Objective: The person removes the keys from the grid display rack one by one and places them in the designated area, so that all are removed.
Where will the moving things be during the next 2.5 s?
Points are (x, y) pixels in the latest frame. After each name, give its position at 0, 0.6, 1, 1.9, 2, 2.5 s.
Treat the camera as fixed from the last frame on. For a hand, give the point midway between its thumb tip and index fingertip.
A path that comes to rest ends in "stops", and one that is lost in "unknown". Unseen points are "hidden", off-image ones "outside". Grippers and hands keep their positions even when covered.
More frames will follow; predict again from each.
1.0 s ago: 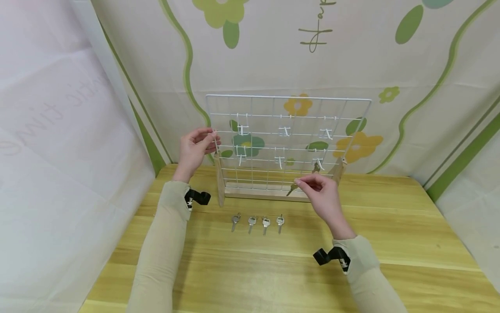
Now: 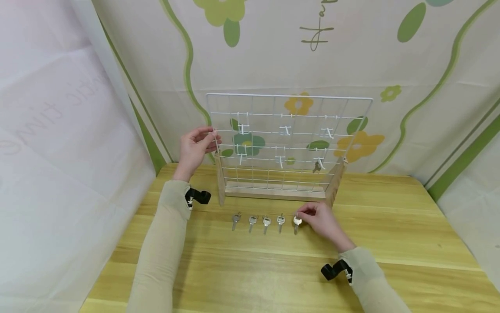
right hand: (297, 216) (292, 218) (290, 218) (318, 177) (319, 171) (321, 164)

